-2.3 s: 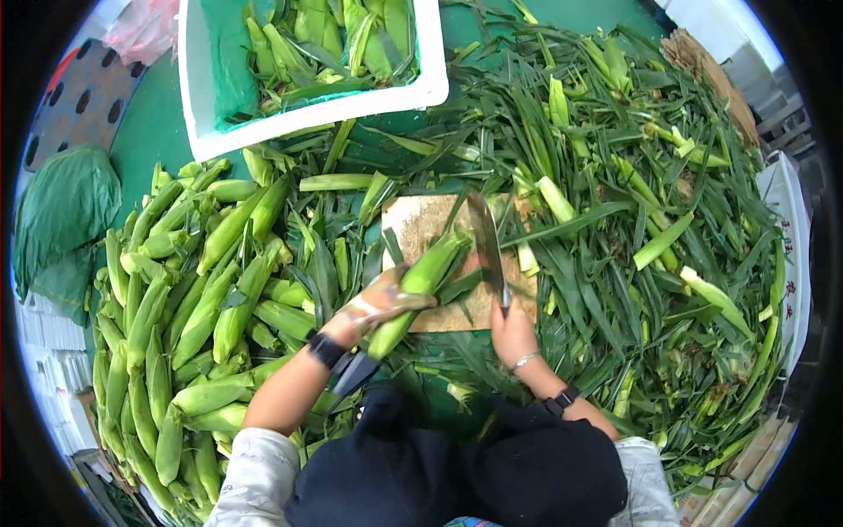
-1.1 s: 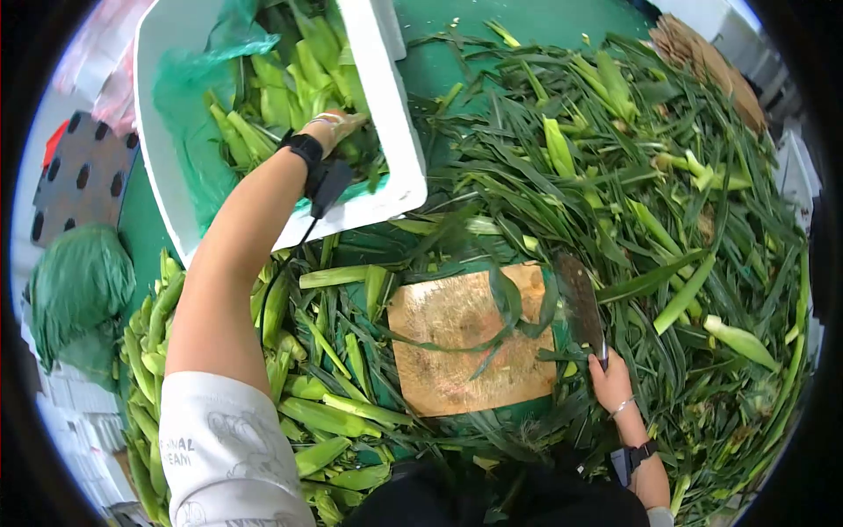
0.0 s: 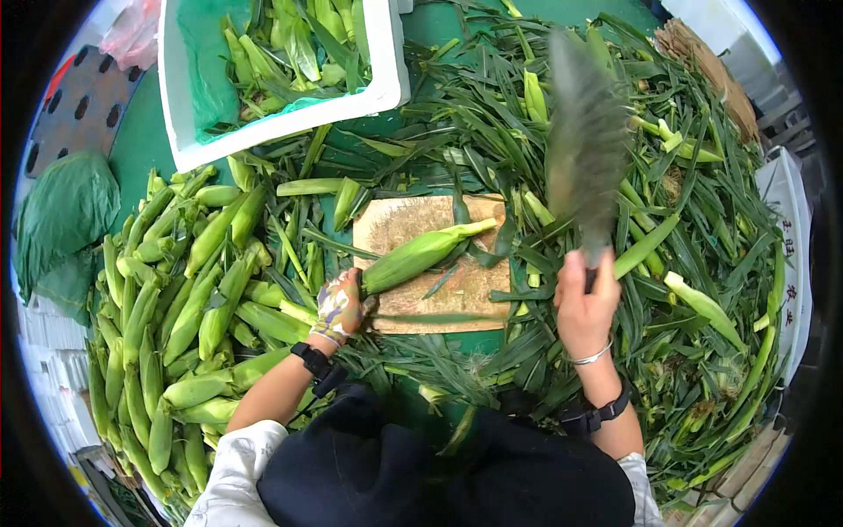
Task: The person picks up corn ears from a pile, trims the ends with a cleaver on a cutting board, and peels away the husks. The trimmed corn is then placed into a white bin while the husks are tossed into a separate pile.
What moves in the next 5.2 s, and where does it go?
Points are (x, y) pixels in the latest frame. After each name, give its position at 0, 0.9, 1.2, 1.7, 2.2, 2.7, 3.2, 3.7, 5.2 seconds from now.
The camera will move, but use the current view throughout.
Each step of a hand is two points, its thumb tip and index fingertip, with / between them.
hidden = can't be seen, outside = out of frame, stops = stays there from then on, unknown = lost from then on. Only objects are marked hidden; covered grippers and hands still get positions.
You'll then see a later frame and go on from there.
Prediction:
steel cleaver: (585, 152) (635, 108) (473, 238) (408, 267) (531, 254) (533, 246) (640, 210) (537, 163) (636, 156)
green corn ear: (415, 257) (393, 242) (355, 269) hidden hidden hidden hidden hidden hidden
green corn ear: hidden hidden hidden hidden hidden (404, 199) (415, 270) (383, 227) (96, 329)
pale green corn ear: hidden hidden hidden hidden hidden (358, 323) (384, 358) stops
left hand: (365, 299)/(357, 267) (362, 275)/(360, 249) (341, 312)/(326, 271) (119, 238)/(95, 219) (362, 41)/(370, 39) (347, 241)/(348, 208) (369, 303)/(364, 273) (415, 300)/(411, 266) (118, 364)/(98, 355)
right hand: (569, 258)/(575, 269) (504, 239)/(516, 239) (495, 291)/(506, 297) (464, 314)/(476, 313) (546, 308)/(551, 311) (542, 303)/(545, 303) (533, 287)/(540, 287) (546, 240)/(561, 249) (635, 221)/(644, 228)

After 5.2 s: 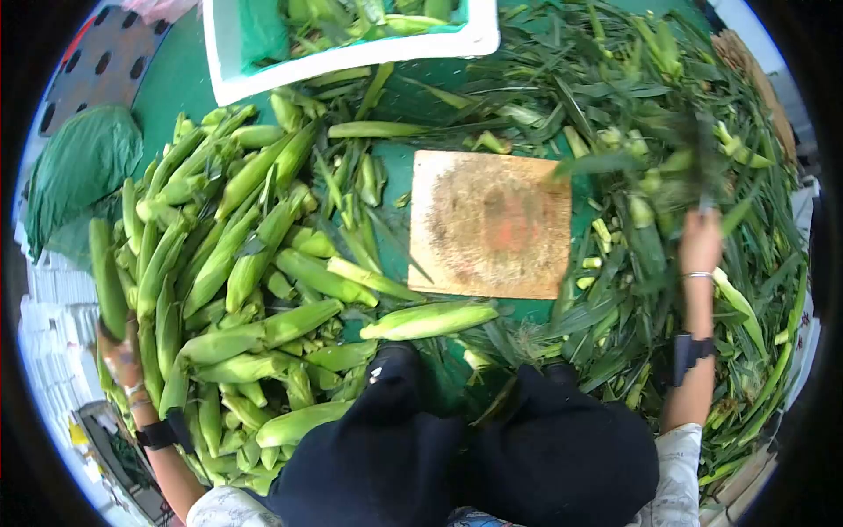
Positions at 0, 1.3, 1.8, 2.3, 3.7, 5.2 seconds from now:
steel cleaver: (702, 152) hidden hidden (557, 177) (518, 187) (638, 21)

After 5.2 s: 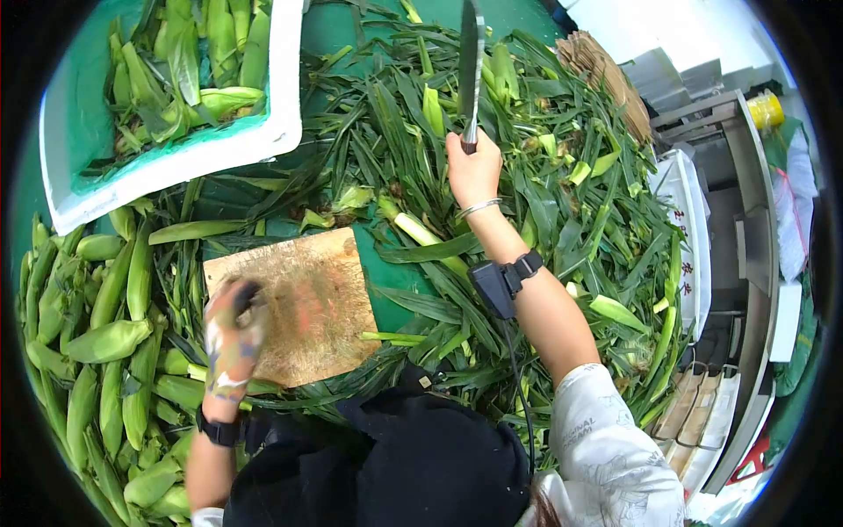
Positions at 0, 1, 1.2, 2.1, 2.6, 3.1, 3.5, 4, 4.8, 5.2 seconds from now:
steel cleaver: (470, 66) (373, 253) (381, 201) (330, 320) (302, 348) (443, 165) (332, 269) (325, 264) (313, 222) (286, 284)
green corn ear with brown silk: hidden hidden hidden (157, 85) (238, 337) (262, 288) (270, 309) (267, 308) (250, 288) (265, 310)
left hand: (265, 310)/(258, 287) (206, 281)/(203, 273) (158, 158)/(151, 131) (109, 122)/(98, 102) (196, 395)/(195, 392) (244, 347)/(230, 344) (255, 366)/(247, 363) (251, 366)/(243, 364) (244, 323)/(226, 307) (260, 340)/(243, 332)
right hand: (449, 136)/(460, 148) (428, 308)/(442, 306) (403, 291)/(417, 295) (391, 344)/(389, 326) (347, 352)/(331, 312) (428, 294)/(438, 299) (373, 300)/(389, 298) (371, 300)/(381, 300) (365, 296)/(381, 294) (343, 326)/(350, 316)

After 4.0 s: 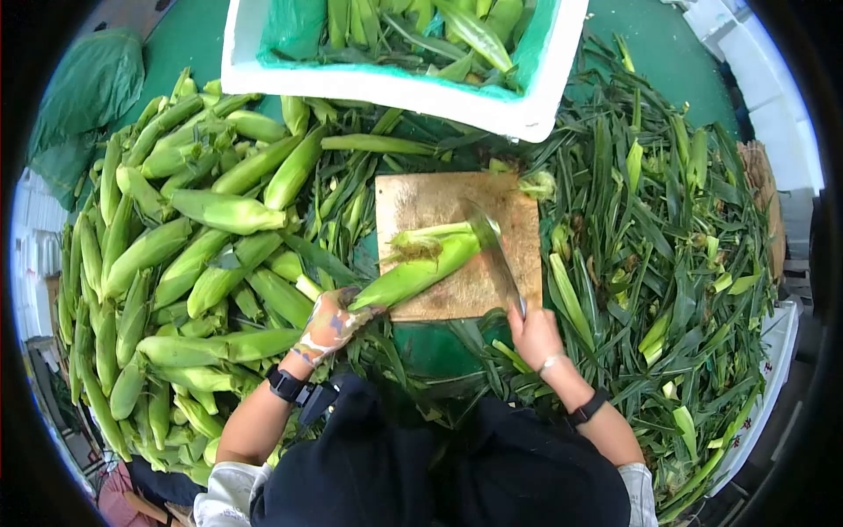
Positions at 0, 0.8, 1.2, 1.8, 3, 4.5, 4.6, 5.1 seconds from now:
steel cleaver: (495, 257) (528, 217) (455, 255) (706, 190) hidden (694, 272) (556, 269) (612, 238)
green corn ear with brown silk: (421, 267) (416, 241) (413, 268) (48, 334) hidden hidden hidden hidden
green corn ear: hidden hidden hidden hidden (703, 195) (472, 272) (471, 274) (425, 238)
left hand: (376, 311)/(364, 304) (392, 269)/(381, 246) (393, 291)/(378, 275) (51, 341)/(40, 335) (636, 182)/(671, 135) (410, 290)/(397, 298) (408, 292)/(396, 299) (408, 259)/(411, 226)
right hand: (520, 310)/(526, 314) (541, 306)/(553, 313) (488, 321)/(499, 316) (698, 220)/(693, 233) (642, 254)/(643, 261) (604, 335)/(609, 337) (555, 333)/(563, 333) (607, 301)/(615, 311)

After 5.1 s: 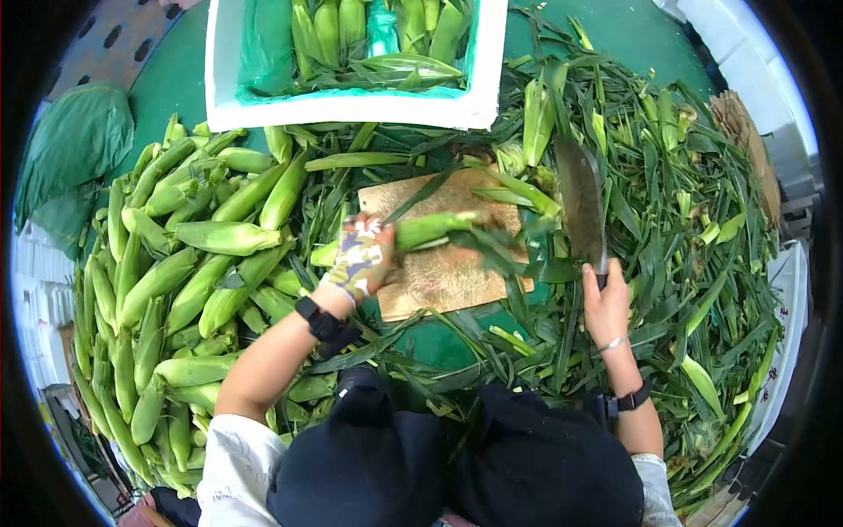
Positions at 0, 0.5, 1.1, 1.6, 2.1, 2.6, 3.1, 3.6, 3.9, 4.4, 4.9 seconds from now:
steel cleaver: (582, 204) (471, 247) (550, 191) (517, 213) (511, 211) (552, 250) (535, 208) (600, 166) (475, 223) (467, 261) (470, 268)
green corn ear: (406, 236) (418, 258) hidden hidden hidden hidden hidden hidden hidden hidden hidden
green corn ear: hidden hidden hidden (322, 30) outside (449, 250) (424, 246) (425, 232) (426, 245) (417, 261) (421, 305)
left hand: (394, 257)/(391, 226) (399, 300)/(389, 270) (139, 153)/(119, 134) (333, 10)/(317, 16) (420, 9)/outside (462, 262)/(470, 236) (366, 276)/(369, 249) (426, 252)/(408, 222) (401, 267)/(396, 245) (390, 295)/(382, 265) (428, 326)/(422, 310)
right hand: (589, 266)/(600, 275) (495, 295)/(506, 292) (557, 248)/(567, 254) (530, 261)/(546, 252) (524, 267)/(539, 250) (555, 312)/(558, 309) (526, 290)/(537, 289) (593, 252)/(599, 268) (509, 283)/(521, 278) (501, 308)/(514, 306) (493, 318)/(506, 319)

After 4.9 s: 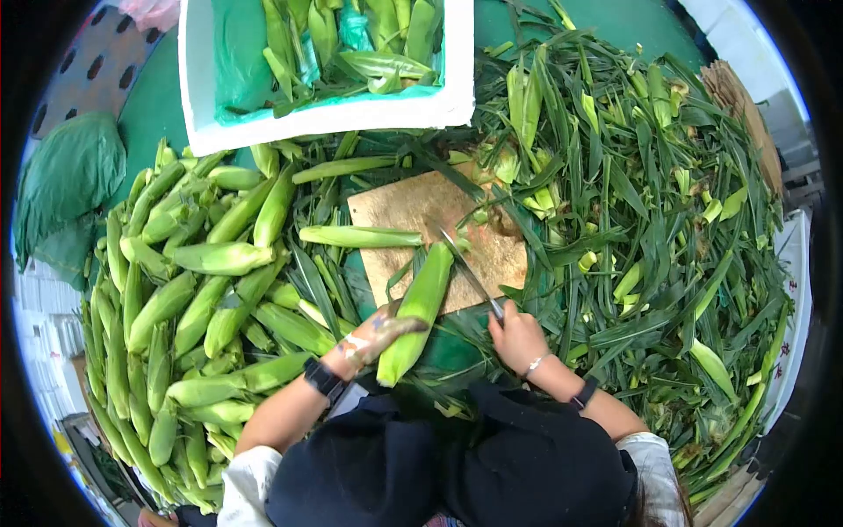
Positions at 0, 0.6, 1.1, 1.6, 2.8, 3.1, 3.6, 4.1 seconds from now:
steel cleaver: (465, 267) (521, 223) (514, 193) (538, 140) (557, 167) (480, 209) (577, 157) (457, 255)
green corn ear: (416, 311) (340, 295) (127, 356) hidden hidden hidden hidden hidden
long corn husk piece: (360, 237) (360, 237) (418, 166) (494, 180) (494, 180) (494, 180) (519, 128) hidden
green corn ear: hidden hidden hidden hidden (406, 248) (409, 260) (393, 224) (404, 278)
left hand: (424, 331)/(419, 314) (356, 325)/(339, 266) (134, 386)/(108, 365) (316, 22)/(312, 19) (365, 266)/(357, 236) (361, 291)/(355, 268) (421, 285)/(417, 237) (408, 292)/(401, 278)
right hand: (492, 317)/(506, 316) (538, 290)/(549, 292) (531, 246)/(536, 252) (545, 182)/(553, 183) (566, 252)/(569, 260) (500, 291)/(509, 294) (586, 227)/(598, 244) (494, 317)/(508, 312)

